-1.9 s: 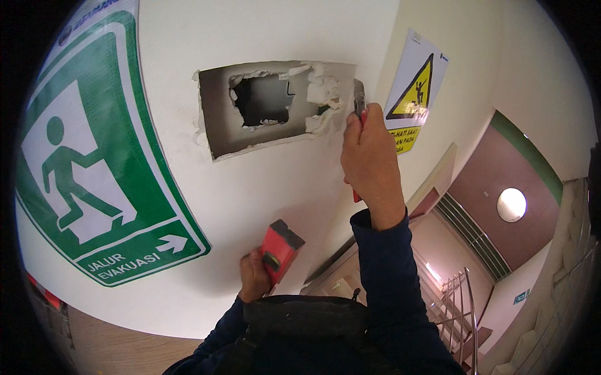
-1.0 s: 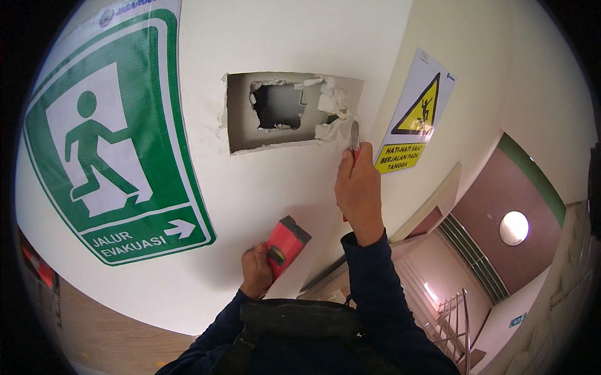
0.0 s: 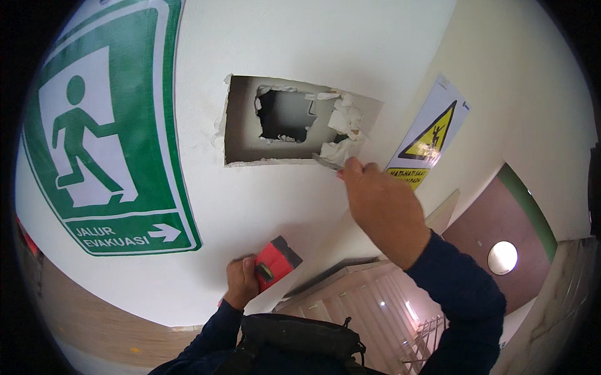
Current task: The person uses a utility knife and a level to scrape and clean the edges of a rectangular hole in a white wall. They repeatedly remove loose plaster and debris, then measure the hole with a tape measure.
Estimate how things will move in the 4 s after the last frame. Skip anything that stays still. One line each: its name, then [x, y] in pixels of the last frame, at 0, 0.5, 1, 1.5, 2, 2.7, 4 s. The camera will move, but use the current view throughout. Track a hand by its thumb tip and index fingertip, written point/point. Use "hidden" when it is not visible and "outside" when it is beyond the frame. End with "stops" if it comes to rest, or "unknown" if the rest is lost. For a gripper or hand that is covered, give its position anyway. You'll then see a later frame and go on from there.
red utility knife: [342, 173] [363, 180] [366, 177] [373, 178] [404, 181] [390, 143] [391, 150]
right hand: [350, 179]/[361, 176] [364, 181]/[376, 177] [366, 177]/[377, 174] [374, 178]/[382, 175] [392, 182]/[394, 175] [375, 143]/[382, 150] [377, 144]/[382, 152]

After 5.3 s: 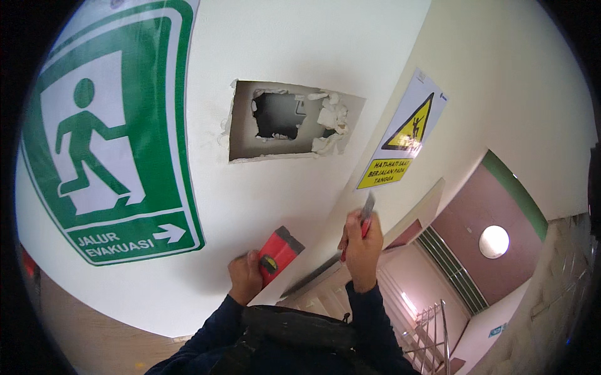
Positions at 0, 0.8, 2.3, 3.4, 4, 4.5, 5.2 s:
red utility knife: [364, 223] [375, 264] [358, 259] [361, 256] [365, 154] [348, 100] [388, 114]
red spirit level: [271, 262] [338, 273] [328, 272] [330, 269] [273, 245] [282, 241] [288, 234]
left hand: [253, 252]/[261, 260] [329, 121]/[300, 101] [345, 120]/[302, 104] [321, 149]/[302, 121] [268, 214]/[272, 214] [285, 225]/[277, 215] [292, 228]/[279, 214]
right hand: [349, 217]/[348, 218] [353, 263]/[357, 260] [336, 262]/[340, 252] [338, 261]/[339, 248] [365, 163]/[370, 152] [359, 112]/[370, 113] [401, 127]/[405, 121]

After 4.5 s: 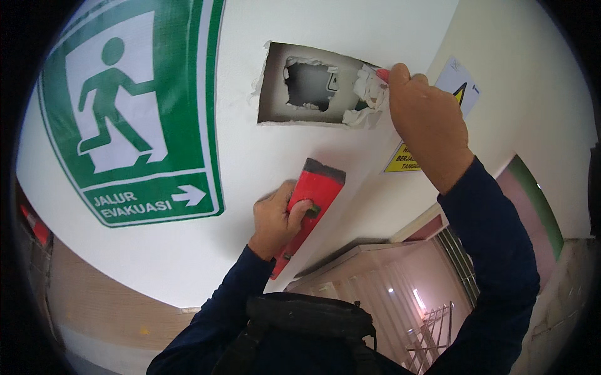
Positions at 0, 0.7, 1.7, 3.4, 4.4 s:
red utility knife: [385, 76] [424, 95] [403, 117] [418, 99] [386, 141]
red spirit level: [305, 214] [313, 208] [316, 211] [317, 209] [313, 213]
left hand: [311, 198]/[303, 187] [318, 202]/[305, 186] [321, 207]/[308, 191] [322, 204]/[308, 188] [317, 204]/[307, 187]
right hand: [395, 89]/[406, 91] [437, 110]/[440, 104] [389, 121]/[397, 124] [421, 106]/[429, 109] [376, 143]/[381, 144]

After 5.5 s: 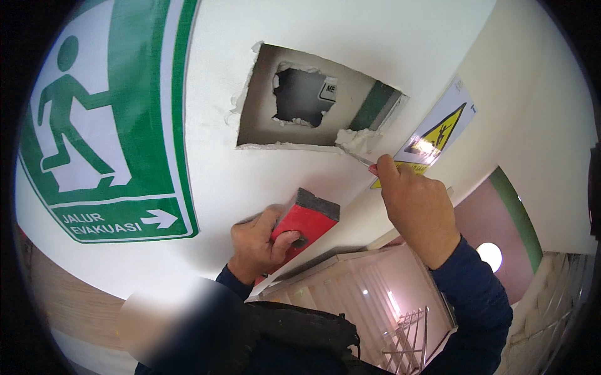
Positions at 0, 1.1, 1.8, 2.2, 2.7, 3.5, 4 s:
red utility knife: [375, 170] [372, 168] [375, 165] [371, 168] [382, 176] [371, 169] [393, 175]
red spirit level: [300, 232] [283, 235] [286, 238] [290, 237] stops
left hand: [300, 231]/[286, 210] [284, 230]/[278, 217] [289, 225]/[283, 209] [291, 229]/[283, 213] [295, 237]/[284, 214] [288, 236]/[282, 218] [293, 230]/[284, 217]

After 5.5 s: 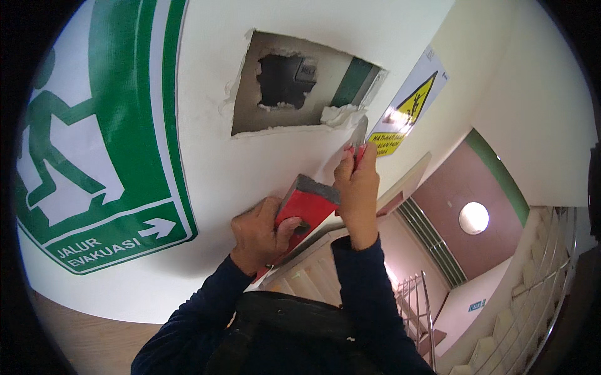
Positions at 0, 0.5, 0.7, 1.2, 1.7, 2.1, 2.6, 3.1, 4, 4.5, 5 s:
red utility knife: [357, 153] [348, 165] [366, 215] [365, 249] [350, 243] [347, 241] [339, 236] [338, 237] [349, 241] stops
red spirit level: [300, 218] [293, 224] [307, 227] [343, 242] [329, 239] [328, 238] [321, 237] [320, 238] [330, 242] [327, 243] [321, 240]
left hand: [300, 218]/[282, 205] [298, 210]/[285, 197] [320, 208]/[303, 195] [374, 142]/[358, 115] [344, 124]/[313, 103] [342, 131]/[309, 107] [335, 127]/[306, 85] [336, 123]/[308, 100] [330, 116]/[317, 97] [328, 110]/[327, 90] [320, 258]/[309, 233]
right hand: [345, 152]/[353, 149] [342, 167]/[345, 165] [345, 216]/[345, 206] [351, 240]/[353, 233] [329, 247]/[334, 241] [328, 245]/[332, 240] [321, 246]/[325, 238] [321, 246]/[323, 238] [331, 249]/[333, 243] [328, 250]/[333, 244] [324, 250]/[327, 238]

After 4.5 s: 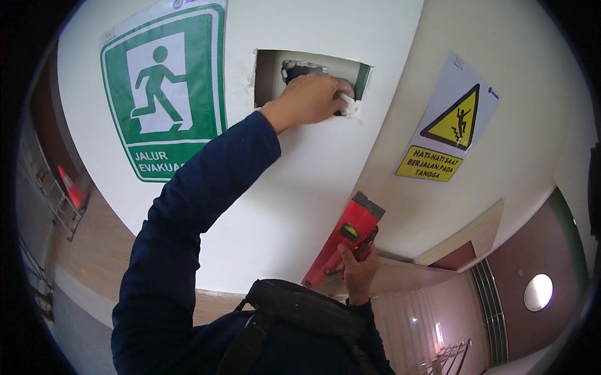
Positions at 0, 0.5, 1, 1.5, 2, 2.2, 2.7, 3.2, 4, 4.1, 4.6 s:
red utility knife: [365, 246] [350, 229] [384, 136] [384, 135] [388, 144] [380, 155] [364, 137] [368, 138] [391, 144] [392, 138] [391, 138]
red spirit level: [345, 238] [323, 216] [286, 199] [298, 204] stops
left hand: [345, 107]/[349, 94] [314, 228]/[316, 208] [272, 201]/[277, 193] [284, 214]/[279, 200] stops
right hand: [342, 245]/[351, 243] [322, 225]/[332, 219] [375, 138]/[384, 140] [375, 134]/[387, 140] [376, 143]/[388, 151] [370, 152]/[383, 160] [371, 147]/[374, 139] [373, 145]/[377, 137] [387, 149]/[395, 145] [383, 142]/[393, 143] [380, 140]/[390, 154]

